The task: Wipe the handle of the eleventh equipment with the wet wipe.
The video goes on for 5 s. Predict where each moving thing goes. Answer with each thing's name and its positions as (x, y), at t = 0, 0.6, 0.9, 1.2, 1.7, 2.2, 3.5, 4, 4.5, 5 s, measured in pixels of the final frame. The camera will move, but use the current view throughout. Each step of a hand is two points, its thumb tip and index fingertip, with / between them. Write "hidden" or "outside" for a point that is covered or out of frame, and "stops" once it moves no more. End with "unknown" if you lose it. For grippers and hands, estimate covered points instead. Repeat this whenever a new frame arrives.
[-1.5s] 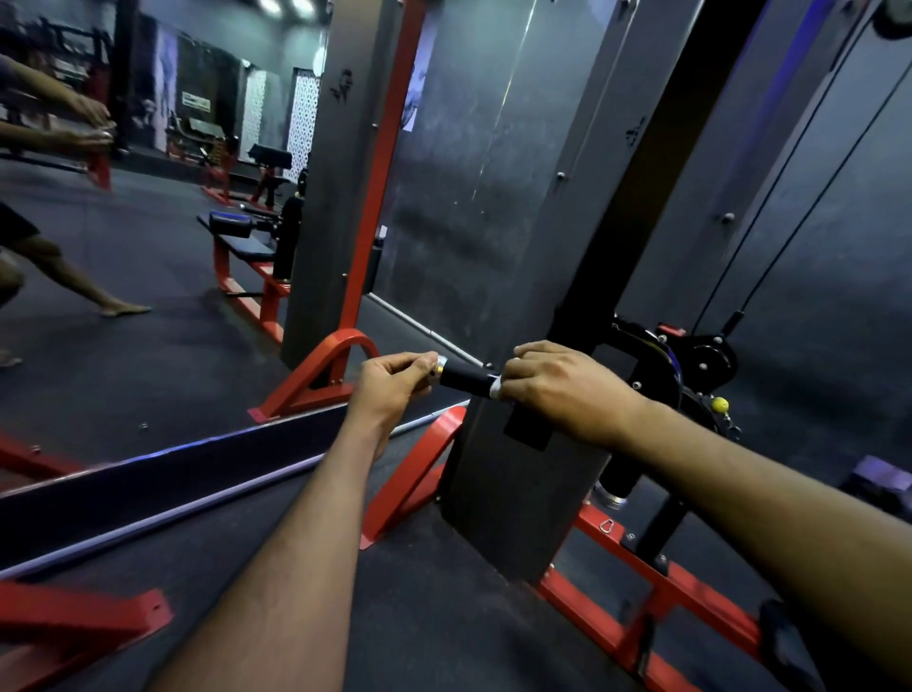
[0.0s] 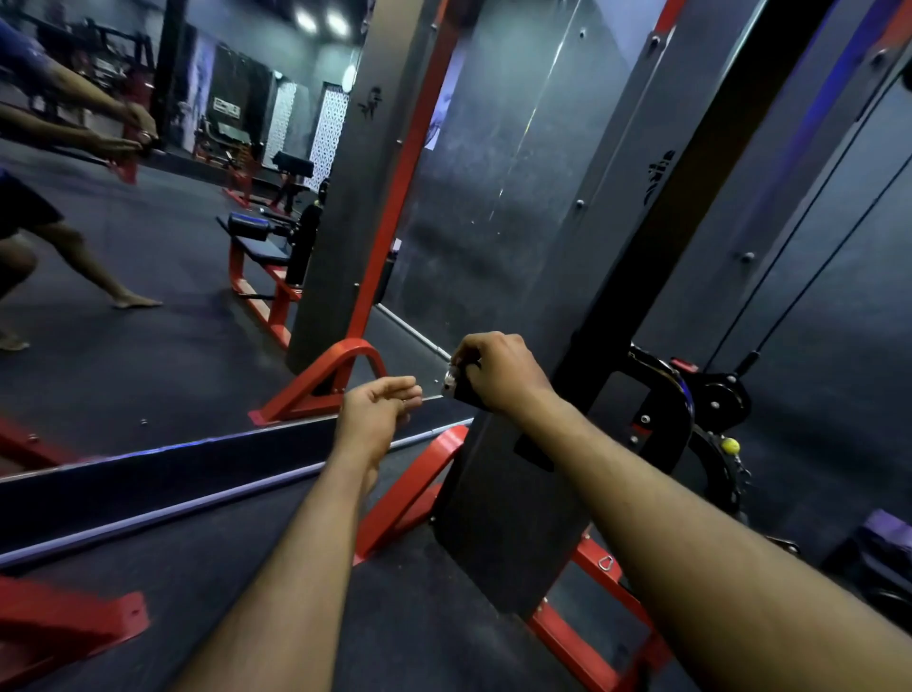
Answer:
crumpled wet wipe: (450, 380) (481, 391) (494, 396) (507, 401) (503, 429) (498, 455) (474, 418) (489, 425) (496, 423) (476, 447)
left hand: (396, 411)/(415, 387) (408, 394)/(427, 373) (425, 406)/(456, 380) (431, 401)/(455, 383) (438, 388)/(469, 373) (434, 389)/(464, 366) (427, 388)/(463, 362) (419, 388)/(462, 365) (426, 388)/(468, 362) (432, 391)/(469, 361)
right hand: (477, 367)/(453, 368) (462, 403)/(439, 392) (503, 400)/(471, 389) (531, 407)/(521, 414) (498, 382)/(495, 382) (497, 463)/(504, 457) (471, 415)/(482, 409) (479, 418)/(489, 418) (496, 422)/(496, 419) (487, 436)/(481, 437)

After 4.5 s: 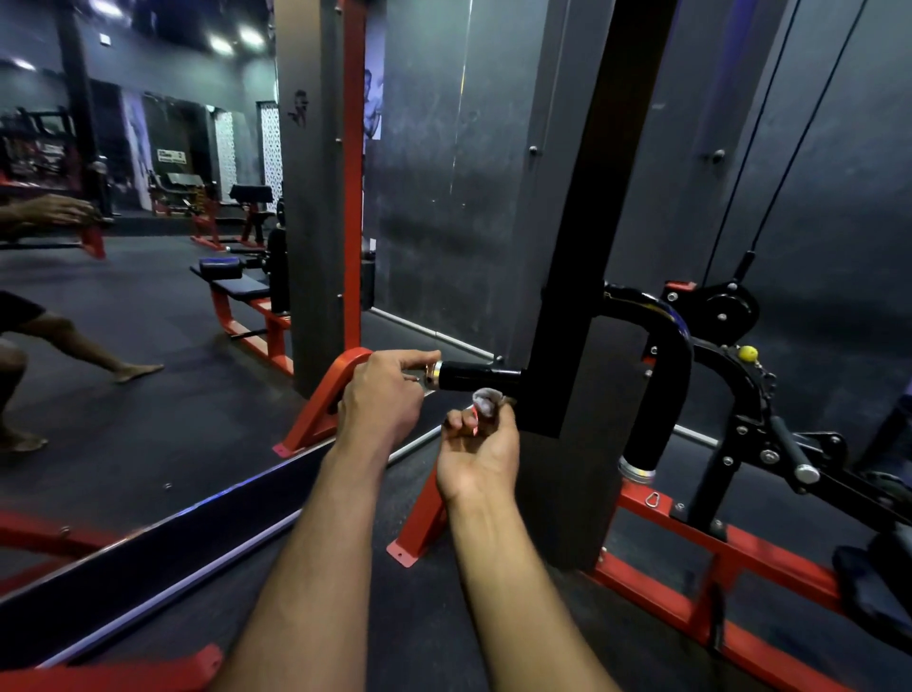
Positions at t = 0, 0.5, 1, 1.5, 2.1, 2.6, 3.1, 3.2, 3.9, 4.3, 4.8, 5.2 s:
crumpled wet wipe: (486, 402) (467, 434) hidden hidden hidden (522, 400) (763, 452) (764, 426) (702, 404) outside outside outside
left hand: (406, 386)/(441, 348) (413, 387)/(441, 346) (414, 393)/(429, 364) (415, 386)/(423, 368) (423, 380)/(429, 366) (437, 384)/(427, 349) (690, 462)/(714, 445) (684, 450)/(705, 435) (694, 372)/(714, 359) outside outside outside
right hand: (487, 401)/(484, 398) (475, 419)/(470, 422) (474, 356)/(465, 345) (468, 362)/(476, 376) (481, 358)/(485, 351) (544, 394)/(530, 392) (784, 457)/(757, 448) (781, 435)/(758, 423) (716, 415)/(723, 407) outside outside outside

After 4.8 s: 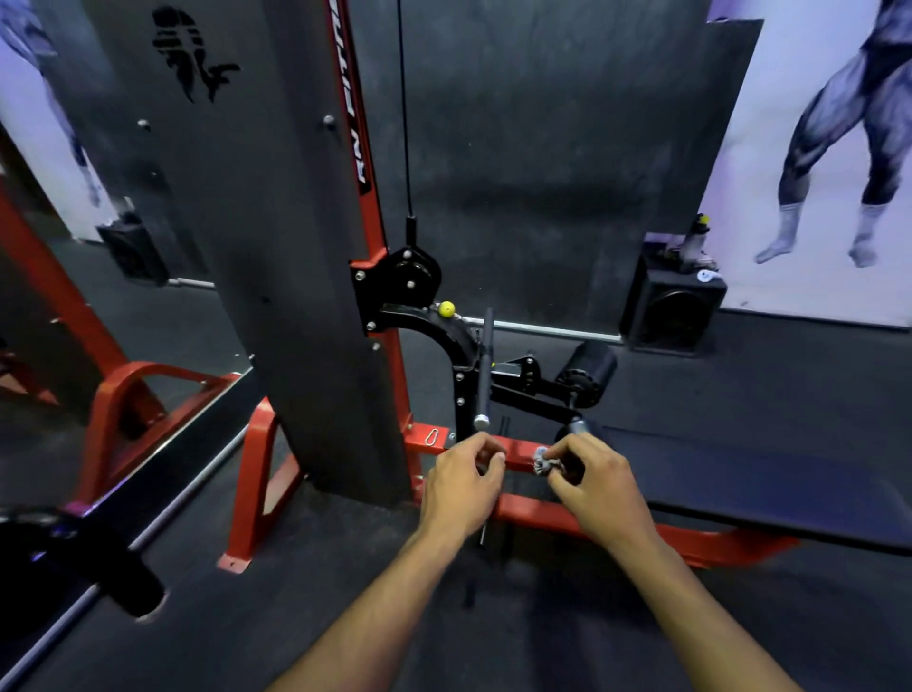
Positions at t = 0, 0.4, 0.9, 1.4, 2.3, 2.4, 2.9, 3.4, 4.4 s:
crumpled wet wipe: (543, 461) (555, 385) (550, 342) (533, 327) (484, 340) (486, 341) (486, 342) (488, 343) (494, 331)
left hand: (501, 454)/(500, 451) (523, 391)/(523, 391) (516, 357)/(514, 357) (524, 353)/(510, 345) (506, 361)/(490, 345) (506, 360)/(491, 346) (507, 355)/(491, 344) (499, 366)/(485, 352) (487, 381)/(484, 362)
right hand: (552, 476)/(544, 466) (564, 394)/(558, 388) (560, 346)/(550, 340) (537, 329)/(534, 326) (493, 344)/(486, 342) (495, 345)/(487, 342) (493, 344)/(486, 341) (493, 345)/(488, 341) (494, 330)/(490, 328)

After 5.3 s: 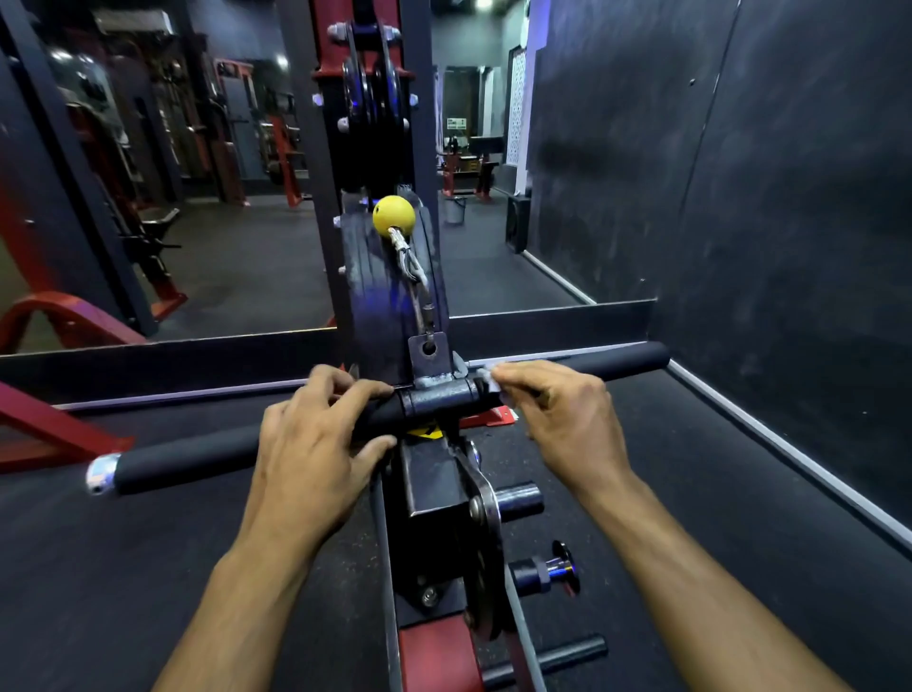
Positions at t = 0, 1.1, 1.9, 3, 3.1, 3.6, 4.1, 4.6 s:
crumpled wet wipe: (487, 380) (527, 373) (503, 379) (645, 358) (638, 354) (609, 362) (554, 383) (570, 398)
left hand: (387, 446)/(381, 394) (385, 434)/(377, 387) (408, 416)/(406, 370) (511, 404)/(487, 376) (511, 404)/(487, 375) (515, 398)/(488, 376) (515, 408)/(481, 380) (521, 410)/(499, 391)
right hand: (518, 383)/(507, 367) (543, 383)/(533, 371) (512, 395)/(506, 383) (646, 366)/(642, 356) (646, 361)/(641, 353) (626, 361)/(617, 356) (562, 376)/(551, 375) (575, 382)/(564, 382)

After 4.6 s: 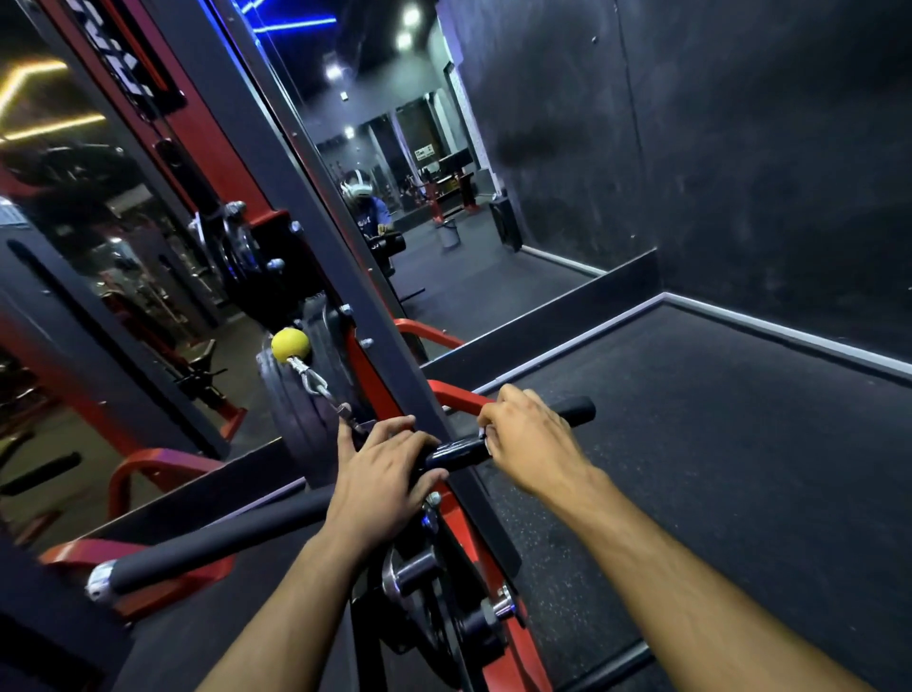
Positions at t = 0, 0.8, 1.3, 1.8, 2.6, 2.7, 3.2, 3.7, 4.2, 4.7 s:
crumpled wet wipe: (487, 438) (555, 372) (475, 426) (516, 400) (578, 363) (577, 363) (545, 403) (577, 386) (563, 380) (529, 345)
left hand: (443, 466)/(431, 450) (445, 458)/(428, 438) (447, 461)/(425, 444) (444, 458)/(428, 432) (446, 454)/(430, 435) (446, 454)/(430, 434) (448, 455)/(430, 432) (449, 457)/(434, 433) (446, 452)/(429, 432) (444, 443)/(432, 430)
right hand: (484, 423)/(481, 423) (556, 362)/(552, 358) (480, 415)/(477, 411) (508, 391)/(498, 383) (570, 369)/(564, 353) (566, 373)/(564, 351) (521, 419)/(524, 389) (577, 390)/(584, 380) (557, 388)/(567, 379) (531, 365)/(522, 352)

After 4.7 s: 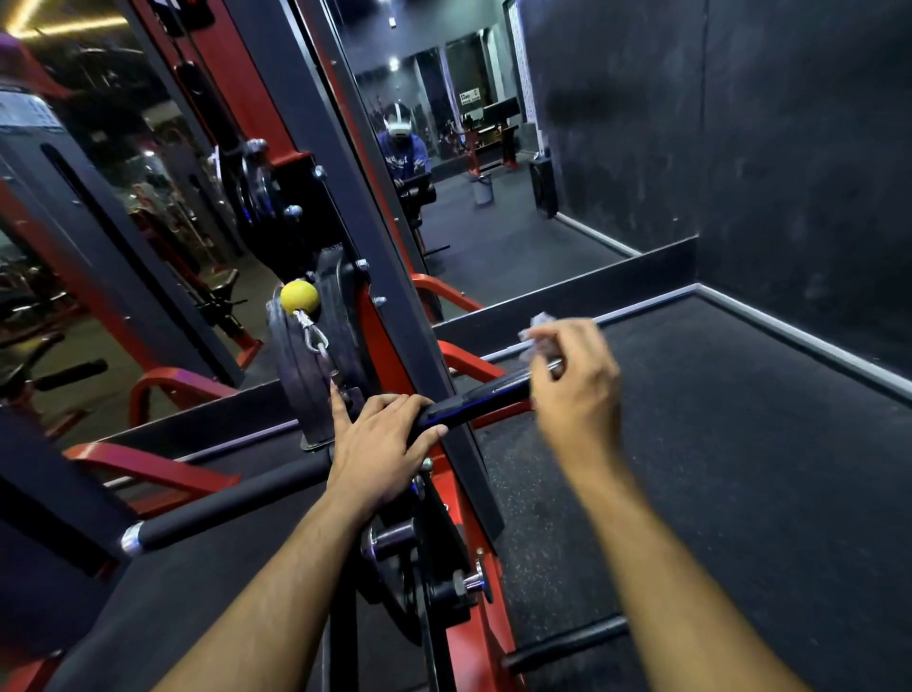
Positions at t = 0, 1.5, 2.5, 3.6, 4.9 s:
crumpled wet wipe: (540, 335) hidden (402, 443) (286, 476) (306, 512)
black straight cable bar: (373, 442) (363, 446) (368, 446) (308, 479) (328, 480)
left hand: (441, 419)/(431, 403) (311, 494)/(304, 448) (177, 519)/(175, 507) (103, 539)/(137, 551) (94, 673)/(140, 662)
right hand: (540, 356)/(533, 342) (505, 418)/(476, 394) (422, 434)/(386, 431) (296, 492)/(287, 495) (301, 498)/(300, 493)

